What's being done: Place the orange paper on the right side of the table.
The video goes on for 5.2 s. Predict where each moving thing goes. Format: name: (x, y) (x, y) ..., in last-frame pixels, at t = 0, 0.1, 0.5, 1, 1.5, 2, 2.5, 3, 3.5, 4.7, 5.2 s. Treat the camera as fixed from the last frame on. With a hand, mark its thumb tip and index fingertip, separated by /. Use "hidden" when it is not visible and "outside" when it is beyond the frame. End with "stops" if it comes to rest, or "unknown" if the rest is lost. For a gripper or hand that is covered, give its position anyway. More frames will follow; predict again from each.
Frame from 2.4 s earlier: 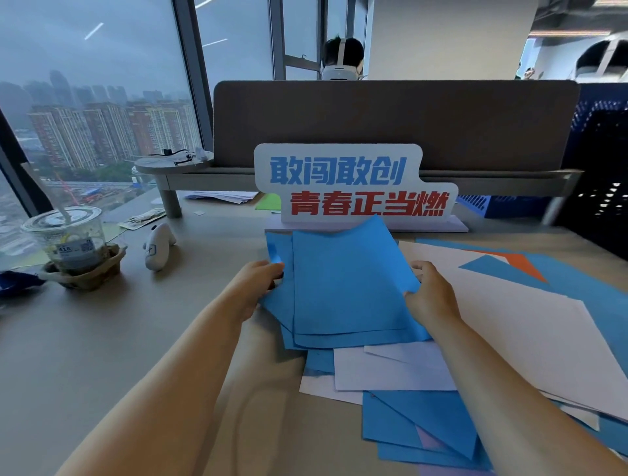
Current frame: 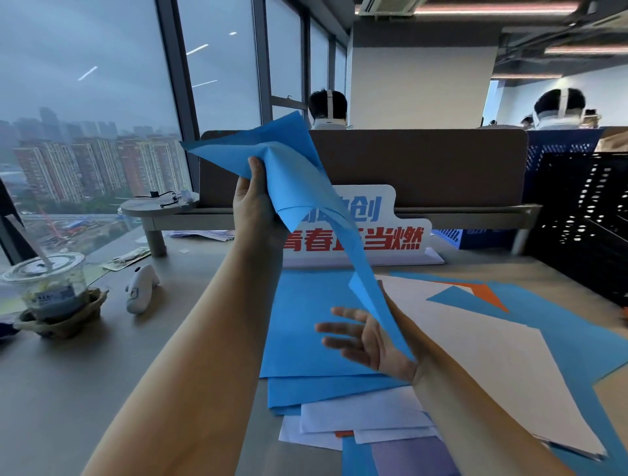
stack of blue paper: (299, 186) (313, 202) (335, 257) (285, 252) (312, 260) (320, 299) (327, 317) (326, 332) stops
left hand: (263, 160)/(276, 166) (260, 172)/(274, 174) (261, 224)/(275, 223) (223, 211)/(225, 205) (273, 232)/(288, 231) (273, 308)/(272, 314) (275, 308)/(270, 310) (275, 309)/(266, 311) (286, 297)/(263, 298) (277, 306)/(266, 328) (284, 323)/(274, 296)

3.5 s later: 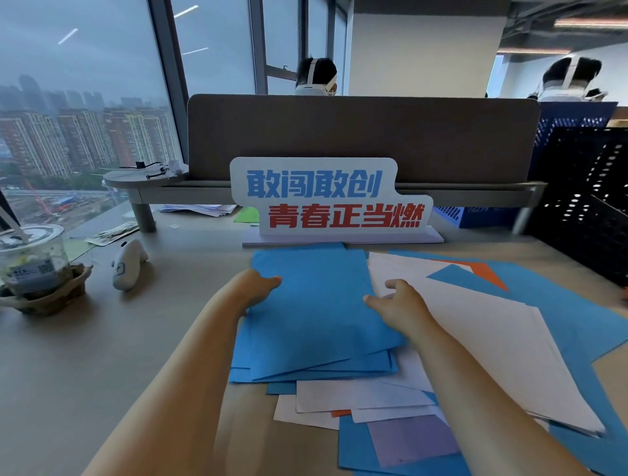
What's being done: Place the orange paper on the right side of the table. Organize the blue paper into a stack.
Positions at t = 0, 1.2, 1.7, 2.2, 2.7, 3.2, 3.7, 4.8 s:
stack of blue paper: (316, 309) (319, 311) (318, 309) (248, 331) (198, 351) stops
thick stack of white paper: (481, 336) (481, 336) (481, 336) (481, 336) (467, 355) (473, 345) (478, 334) (465, 318)
single blue sheet: hidden hidden hidden hidden hidden hidden (429, 378) (421, 356)
left hand: (281, 274)/(257, 275) (271, 283)/(260, 305) (279, 301)/(269, 273) (187, 308)/(175, 270) (264, 325)/(279, 301) (363, 357)/(339, 296) (355, 297)/(337, 276) (336, 297)/(315, 285)
right hand: (364, 292)/(385, 279) (367, 302)/(375, 291) (368, 293)/(370, 299) (328, 330)/(332, 297) (333, 387)/(337, 307) (363, 370)/(367, 311) (389, 329)/(379, 304) (443, 305)/(421, 282)

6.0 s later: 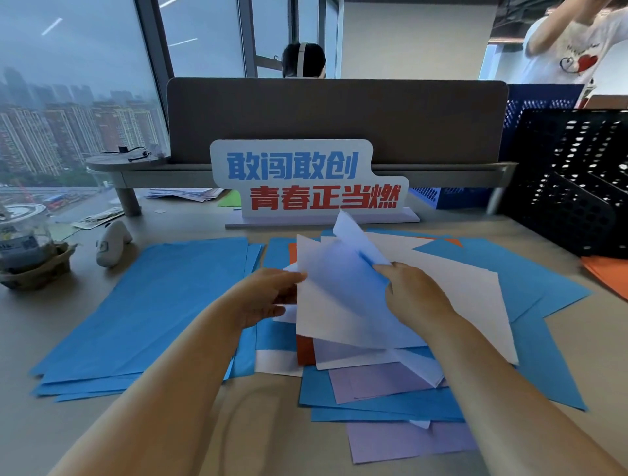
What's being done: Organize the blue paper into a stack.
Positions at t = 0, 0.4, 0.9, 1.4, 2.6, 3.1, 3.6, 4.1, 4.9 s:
thick stack of white paper: (402, 290) (386, 285) (402, 290) (417, 290) (401, 280) (399, 277) (399, 277) (414, 272) (415, 286)
single blue sheet: (371, 267) (371, 293) (397, 343) (387, 334) (388, 335) (386, 332) (343, 315) (372, 306) (363, 321)
left hand: (306, 275)/(306, 288) (286, 270)/(291, 279) (324, 324)/(298, 281) (323, 288)/(318, 271) (283, 274)/(291, 278) (291, 279)/(301, 278) (300, 270)/(298, 276) (304, 272)/(294, 259) (301, 269)/(304, 247)
right hand: (395, 278)/(372, 255) (339, 298)/(339, 266) (388, 291)/(366, 281) (398, 295)/(388, 282) (371, 293)/(353, 288) (351, 311)/(356, 294) (342, 321)/(349, 285) (392, 272)/(382, 266) (389, 293)/(371, 290)

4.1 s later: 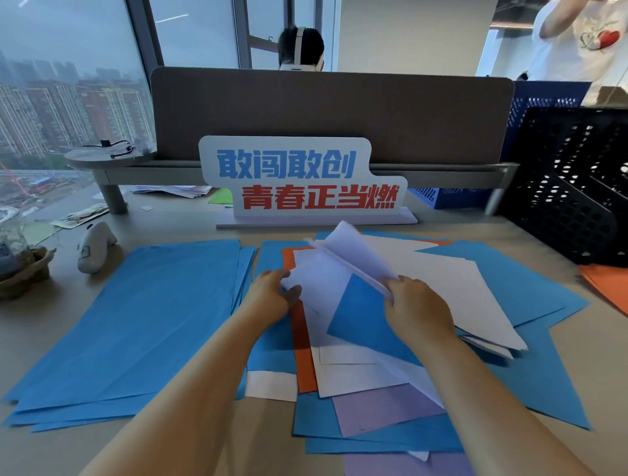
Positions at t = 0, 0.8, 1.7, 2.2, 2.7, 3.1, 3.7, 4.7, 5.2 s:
thick stack of white paper: (412, 283) (413, 298) (414, 297) (408, 299) (395, 284) (372, 275) (363, 277) (286, 192) (312, 143)
single blue sheet: (368, 319) (360, 333) (357, 330) (361, 350) (349, 332) (345, 294) (351, 297) (356, 314) (387, 286)
left hand: (298, 282)/(288, 267) (295, 279)/(298, 254) (301, 281)/(287, 285) (294, 280)/(316, 278) (323, 249)/(326, 260) (281, 231)/(286, 224) (297, 274)/(293, 258) (268, 160)/(260, 128) (287, 115)/(287, 72)
right hand: (390, 285)/(379, 276) (386, 306)/(367, 301) (385, 305)/(371, 298) (332, 326)/(359, 293) (341, 319)/(375, 268) (312, 339)/(346, 266) (327, 332)/(350, 275) (327, 333)/(339, 289) (419, 277)/(419, 241)

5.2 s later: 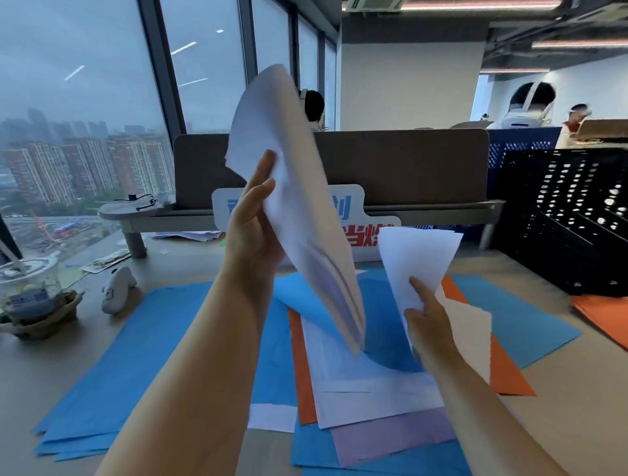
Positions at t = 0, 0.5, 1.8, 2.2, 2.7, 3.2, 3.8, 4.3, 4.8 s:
thick stack of white paper: (299, 201) (348, 236) (325, 311) (306, 297) (338, 224) (330, 258) (345, 287) (394, 316) (384, 307)
single blue sheet: (373, 319) (396, 304) stops
left hand: (279, 182)/(278, 150) (321, 217)/(311, 179) (259, 288)/(272, 307) (269, 285)/(266, 275) (285, 215)/(251, 162) (296, 255)/(283, 240) (310, 269)/(309, 266) (365, 328)/(353, 305) (384, 349)/(409, 325)
right hand: (408, 310)/(407, 277) (403, 302)/(400, 290) (264, 319)/(269, 297) (346, 282)/(376, 255) (386, 245)/(390, 231) (374, 271)/(377, 258) (402, 302)/(395, 295) (432, 335)/(426, 327) (435, 357)/(438, 341)

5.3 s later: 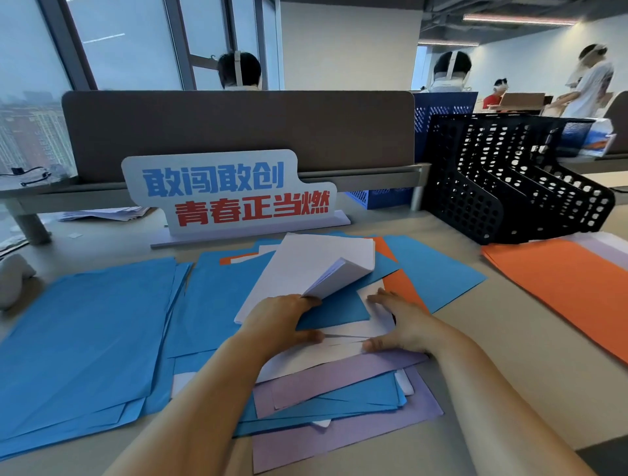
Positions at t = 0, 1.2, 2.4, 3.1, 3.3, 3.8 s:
thick stack of white paper: (309, 270) (307, 269) (266, 231) (258, 229) (262, 225) (312, 271)
single blue sheet: (341, 306) (341, 295) (300, 239) (294, 232) (299, 231) (368, 264)
thin bunch of white paper: (339, 343) (347, 325) (312, 302) (323, 289) (351, 270) (483, 273)
orange paper sheet: (400, 287) (400, 287) (400, 287) (378, 262) (332, 329) (396, 294)
left hand: (326, 329)/(322, 291) (323, 319)/(317, 284) (254, 281)/(261, 261) (249, 277)/(253, 256) (252, 279)/(259, 254) (348, 293)/(346, 284)
right hand: (359, 347)/(365, 290) (371, 297)/(361, 290) (336, 319)/(359, 295) (363, 294)/(367, 295) (404, 296)/(396, 296) (486, 327)/(488, 303)

